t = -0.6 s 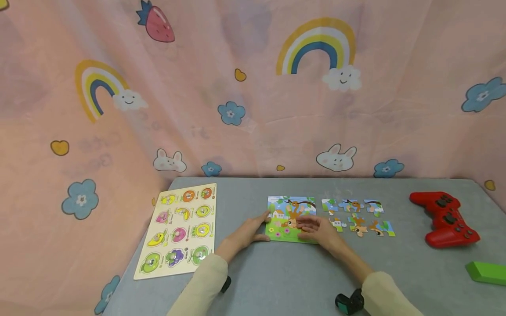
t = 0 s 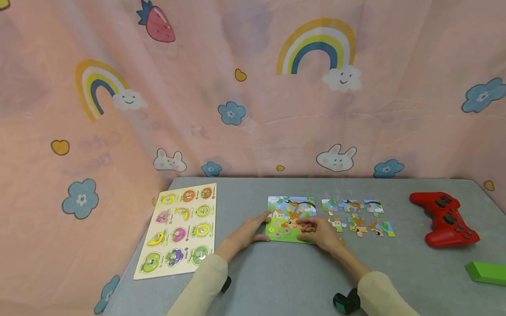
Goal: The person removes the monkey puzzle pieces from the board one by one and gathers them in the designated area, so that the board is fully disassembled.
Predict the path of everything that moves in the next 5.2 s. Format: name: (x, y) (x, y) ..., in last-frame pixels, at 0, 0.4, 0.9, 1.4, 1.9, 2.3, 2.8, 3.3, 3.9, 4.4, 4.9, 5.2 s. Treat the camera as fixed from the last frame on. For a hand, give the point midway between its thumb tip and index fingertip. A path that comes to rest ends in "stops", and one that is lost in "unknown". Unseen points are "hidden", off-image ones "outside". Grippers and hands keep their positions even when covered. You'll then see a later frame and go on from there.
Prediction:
green puzzle piece with pink flower: (292, 233) (292, 233) (292, 233) (292, 232) (294, 231) (300, 231) (313, 233) (327, 235) (347, 242) (361, 245) (364, 247) (364, 248)
right hand: (303, 228) (303, 230) (302, 230) (300, 229) (305, 226) (312, 227) (323, 228) (336, 231) (358, 237) (372, 239) stops

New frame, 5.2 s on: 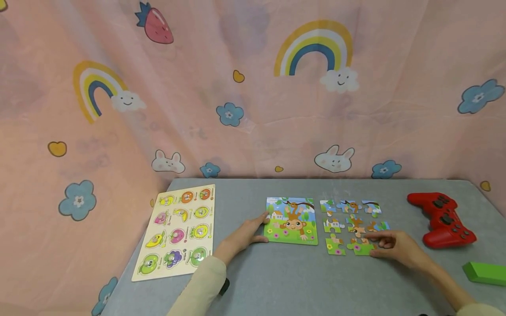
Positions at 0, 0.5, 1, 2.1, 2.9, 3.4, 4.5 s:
right hand: (372, 242) (364, 233) (333, 227) (314, 233) (311, 232) (308, 230) (319, 228)

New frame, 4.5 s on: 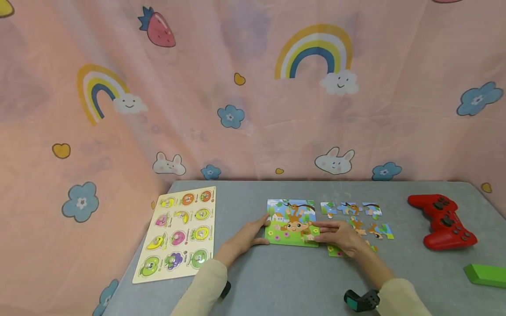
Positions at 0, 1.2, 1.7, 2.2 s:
green corner puzzle piece: (312, 233) (340, 239) hidden hidden
right hand: (319, 230) (346, 236) unknown

